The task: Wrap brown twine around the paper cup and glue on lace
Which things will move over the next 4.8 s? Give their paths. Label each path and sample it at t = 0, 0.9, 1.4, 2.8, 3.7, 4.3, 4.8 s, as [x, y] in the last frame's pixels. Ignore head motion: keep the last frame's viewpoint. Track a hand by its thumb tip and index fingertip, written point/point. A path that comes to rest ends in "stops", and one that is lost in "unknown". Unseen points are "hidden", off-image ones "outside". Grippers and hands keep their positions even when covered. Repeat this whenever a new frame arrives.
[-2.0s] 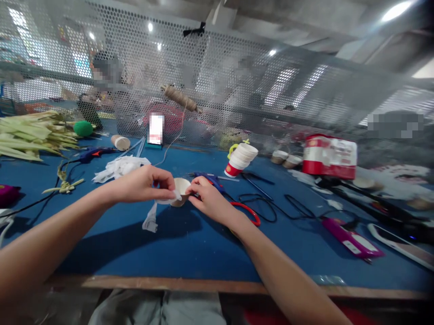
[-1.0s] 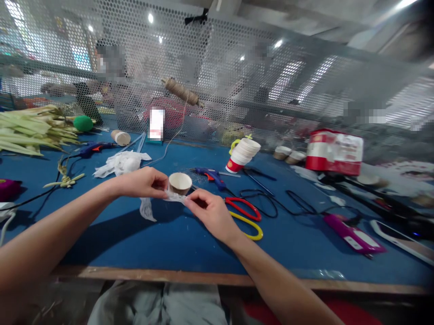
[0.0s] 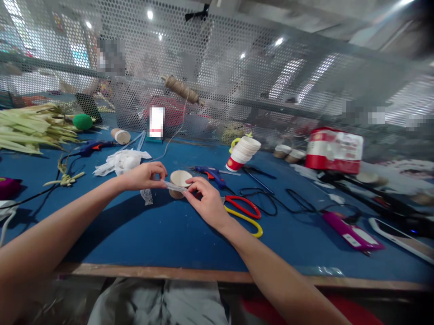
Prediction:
twine-wrapped paper cup: [180, 183] [180, 183] [180, 183] [180, 208] [179, 216] [179, 210] [181, 207]
white lace strip: [167, 186] [169, 182] [170, 183] [175, 190] [177, 197] [177, 193] [179, 191]
left hand: [168, 186]/[161, 184] [168, 181]/[162, 181] [170, 180]/[165, 180] [171, 189]/[163, 191] [170, 195]/[179, 197] [172, 190]/[178, 192] [179, 188]/[178, 188]
right hand: [186, 192]/[189, 196] [186, 189]/[189, 194] [187, 188]/[190, 192] [196, 200]/[196, 188] [196, 203]/[196, 195] [199, 190]/[192, 188] [196, 193]/[192, 184]

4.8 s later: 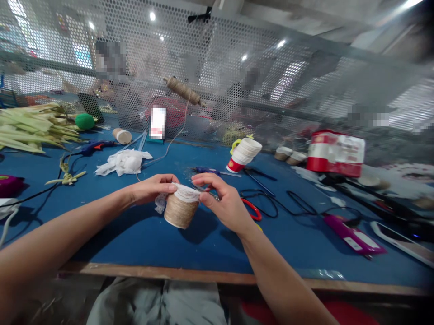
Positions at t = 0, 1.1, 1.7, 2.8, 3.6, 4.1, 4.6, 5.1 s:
twine-wrapped paper cup: [182, 208] [188, 208] [189, 209] [188, 221] [180, 215] [184, 202] [178, 192] [178, 198]
white lace strip: [180, 191] [186, 195] [183, 196] [185, 203] [183, 200] [184, 201] [187, 207] [185, 205]
left hand: [180, 189]/[179, 189] [181, 193]/[175, 196] [180, 195]/[176, 193] [181, 202]/[191, 188] [181, 200]/[188, 183] [187, 201]/[190, 189] [188, 195]/[187, 182] [183, 188]/[193, 187]
right hand: [197, 194]/[193, 185] [193, 198]/[197, 201] [194, 201]/[196, 204] [212, 203]/[194, 201] [195, 210]/[196, 211] [192, 197]/[193, 198] stops

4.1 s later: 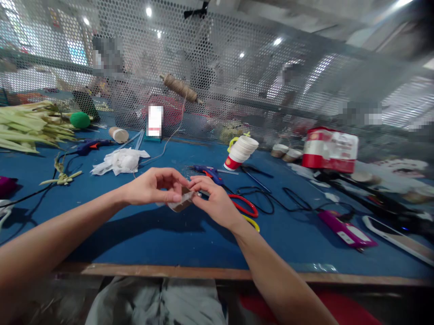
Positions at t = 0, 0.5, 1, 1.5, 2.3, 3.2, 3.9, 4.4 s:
twine-wrapped paper cup: [181, 200] [176, 191] [175, 196] [178, 193] [172, 184] [172, 183] [168, 178] [168, 179]
white lace strip: [182, 199] [185, 205] [182, 203] [178, 199] [177, 192] [171, 202] [169, 199] [174, 201]
blue hot glue gun: [210, 172] [210, 172] [210, 172] [210, 172] [210, 172] [224, 166] [219, 178] [219, 179]
left hand: [184, 199]/[187, 187] [186, 193]/[184, 180] [180, 186]/[190, 185] [173, 174]/[190, 190] [173, 179]/[183, 179] [180, 193]/[178, 180] [176, 187]/[173, 175] [177, 184]/[172, 174]
right hand: [190, 194]/[191, 196] [190, 192]/[190, 193] [190, 193]/[190, 194] [198, 186]/[192, 186] [208, 168]/[206, 165] [217, 175]/[213, 174] [208, 189]/[211, 192] [208, 191]/[212, 194]

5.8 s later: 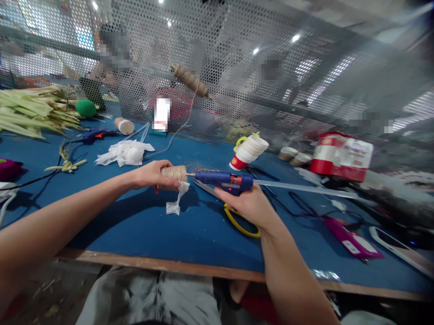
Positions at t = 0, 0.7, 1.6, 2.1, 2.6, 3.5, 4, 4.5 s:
left hand: [182, 184]/[176, 175] [182, 184]/[177, 177] [183, 191]/[178, 178] [182, 190]/[178, 176] [183, 193]/[179, 178] [183, 186]/[178, 177] [184, 189]/[179, 176] [183, 194]/[180, 175]

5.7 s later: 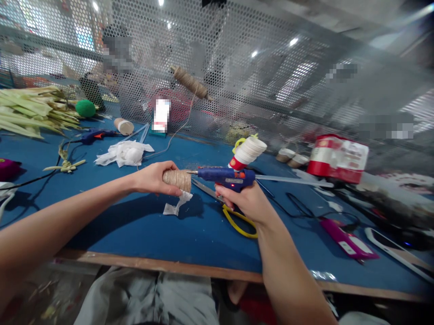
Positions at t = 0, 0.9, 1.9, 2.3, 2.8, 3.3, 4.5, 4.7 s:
twine-wrapped paper cup: [177, 181] [174, 175] [174, 173] [174, 172] [176, 173] [189, 170] [181, 206] [180, 210]
white lace strip: [179, 203] [176, 197] [177, 197] [178, 196] [179, 195] [187, 190] [182, 189] [182, 191]
blue hot glue gun: [229, 176] [228, 182] [226, 163] [217, 172] [220, 175] stops
left hand: [183, 193]/[179, 177] [182, 183]/[177, 174] [183, 184]/[177, 172] [183, 181]/[177, 171] [183, 180]/[180, 170] [183, 173]/[192, 181] [179, 176]/[172, 177] [180, 179]/[173, 179]
right hand: [216, 187]/[219, 191] [215, 192]/[217, 195] [221, 167]/[223, 175] [219, 173]/[219, 174] [193, 188]/[188, 180] [200, 178]/[201, 178] [196, 206]/[197, 206] [197, 209]/[198, 209]

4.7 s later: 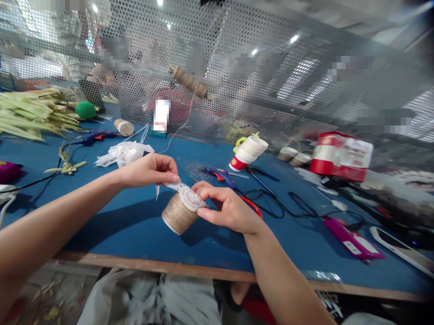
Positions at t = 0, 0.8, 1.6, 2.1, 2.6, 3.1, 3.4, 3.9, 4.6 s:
twine-wrapped paper cup: [181, 211] [183, 218] [185, 212] [184, 217] [184, 222] [185, 189] [185, 186] [185, 189] [187, 189]
white lace strip: [183, 192] [185, 196] [182, 190] [186, 195] [187, 199] [197, 181] [194, 179] [194, 184] [196, 189]
left hand: [180, 179]/[173, 180] [181, 187]/[174, 185] [177, 181]/[169, 179] [178, 184]/[170, 183] [182, 190]/[174, 189] [178, 161]/[174, 173] [192, 190]/[189, 176] [195, 194]/[186, 177] [196, 206]/[185, 175]
right hand: [198, 210]/[199, 210] [202, 215]/[203, 215] [202, 211]/[200, 210] [204, 216]/[203, 215] [203, 219]/[205, 219] [203, 197]/[201, 196] [198, 196]/[196, 193] [196, 187]/[193, 183] [196, 183]/[194, 182]

